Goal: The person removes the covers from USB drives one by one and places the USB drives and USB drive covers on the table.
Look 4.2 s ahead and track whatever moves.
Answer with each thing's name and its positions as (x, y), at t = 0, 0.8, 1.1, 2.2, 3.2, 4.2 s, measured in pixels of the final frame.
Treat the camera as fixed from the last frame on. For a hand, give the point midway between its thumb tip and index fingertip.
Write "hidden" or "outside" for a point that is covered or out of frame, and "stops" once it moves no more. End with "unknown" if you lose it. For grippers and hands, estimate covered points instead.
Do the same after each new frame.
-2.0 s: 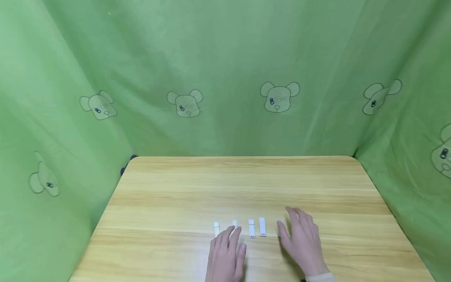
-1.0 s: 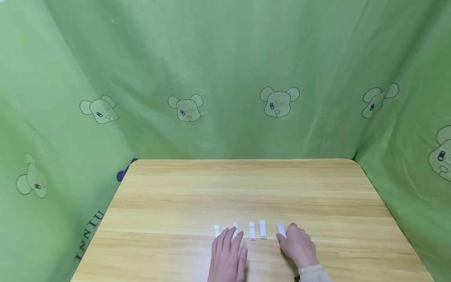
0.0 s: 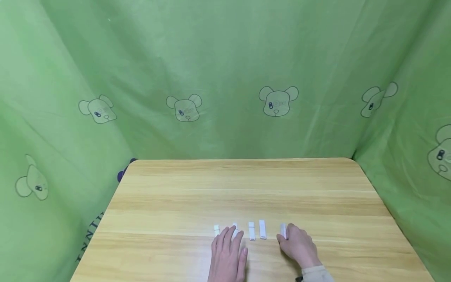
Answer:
white USB drive: (283, 233) (286, 222) (288, 216) (284, 206) (270, 208) (257, 219)
white USB drive cap: (283, 226) (284, 215) (286, 209) (282, 198) (268, 200) (253, 210)
left hand: (255, 238) (255, 236) (257, 232) (258, 221) (266, 209) (264, 211)
right hand: (292, 237) (295, 227) (297, 221) (291, 210) (279, 213) (265, 224)

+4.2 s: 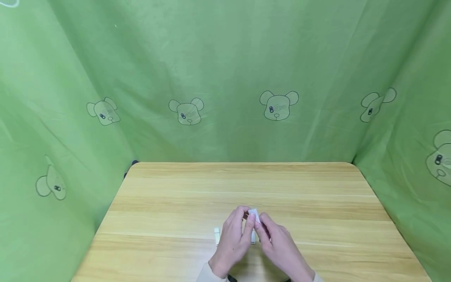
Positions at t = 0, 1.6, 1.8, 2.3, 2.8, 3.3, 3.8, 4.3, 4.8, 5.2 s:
white USB drive: (257, 220) (259, 230) (262, 226) (267, 219) (277, 209) (280, 192) (281, 182) (281, 184) (281, 189) (280, 193)
white USB drive cap: (253, 211) (216, 204) (222, 204) (228, 204) (234, 204) (236, 206) (237, 207) stops
left hand: (264, 213) (230, 200) (233, 202) (241, 201) (249, 202) (251, 205) stops
right hand: (265, 225) (268, 239) (271, 236) (276, 228) (284, 216) (289, 200) (290, 188) (290, 191) (291, 195) (290, 198)

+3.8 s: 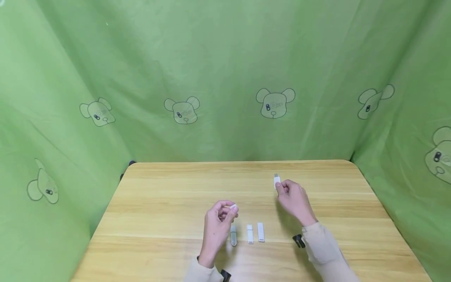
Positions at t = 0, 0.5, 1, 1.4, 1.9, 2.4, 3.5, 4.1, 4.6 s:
white USB drive: (277, 181) (277, 183) (278, 188) (277, 191) (276, 194) stops
white USB drive cap: (233, 206) (232, 206) (234, 208) (235, 208) (234, 208) (234, 208) (236, 209) (238, 209) (243, 197)
left hand: (248, 205) (247, 206) (249, 206) (249, 207) (248, 207) (248, 208) (250, 209) (252, 208) (257, 196)
right hand: (287, 187) (287, 189) (288, 193) (287, 196) (286, 199) (287, 200) (288, 201) (289, 200) (294, 192)

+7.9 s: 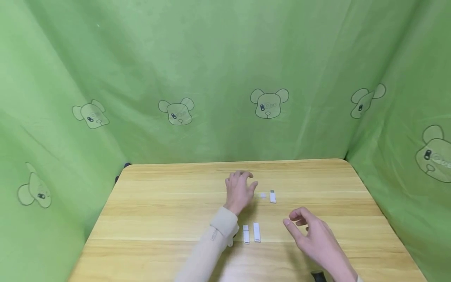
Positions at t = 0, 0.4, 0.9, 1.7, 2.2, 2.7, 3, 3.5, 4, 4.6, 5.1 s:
white USB drive: (257, 234) (257, 234) (257, 234) (257, 234) (257, 234) (256, 234) (258, 233) (259, 231) (260, 224) (260, 214) (253, 222)
white USB drive cap: (256, 226) (256, 226) (256, 226) (256, 226) (256, 226) (255, 226) (257, 225) (255, 225) (258, 218) (258, 206) (250, 214)
left hand: (266, 179) (251, 189) (249, 220) (258, 249) (261, 257) (264, 259) (263, 260) (263, 259) (261, 259) (256, 242) (254, 228)
right hand: (295, 218) (292, 215) (283, 213) (269, 223) (270, 227) (270, 230) (270, 232) (270, 229) (270, 225) (269, 213) (261, 225)

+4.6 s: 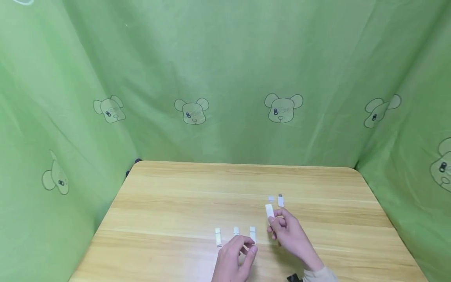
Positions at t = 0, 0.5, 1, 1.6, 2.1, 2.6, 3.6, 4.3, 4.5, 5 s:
white USB drive: (271, 215) (265, 223) (254, 233) (250, 238) (258, 239) (255, 235) (257, 216) (262, 202) (262, 198) (264, 190)
white USB drive cap: (268, 208) (261, 214) (249, 226) (246, 230) (212, 212) (223, 221) (225, 226) (226, 228) stops
left hand: (266, 243) (265, 229) (262, 226) (259, 229) (223, 211) (233, 219) (240, 228) (240, 230) stops
right hand: (279, 216) (272, 226) (262, 237) (260, 244) (269, 248) (267, 242) (267, 217) (272, 199) (272, 195) (275, 188)

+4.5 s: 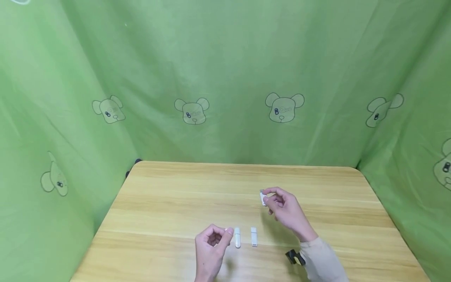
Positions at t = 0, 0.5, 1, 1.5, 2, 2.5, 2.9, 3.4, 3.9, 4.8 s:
white USB drive cap: (227, 230) (228, 231) (227, 232) (230, 231) (234, 234) (236, 236) (237, 237) (233, 233) (237, 237) (238, 238)
left hand: (241, 231) (242, 234) (240, 234) (242, 229) (246, 232) (249, 235) (250, 235) (247, 232) (251, 236) (252, 237)

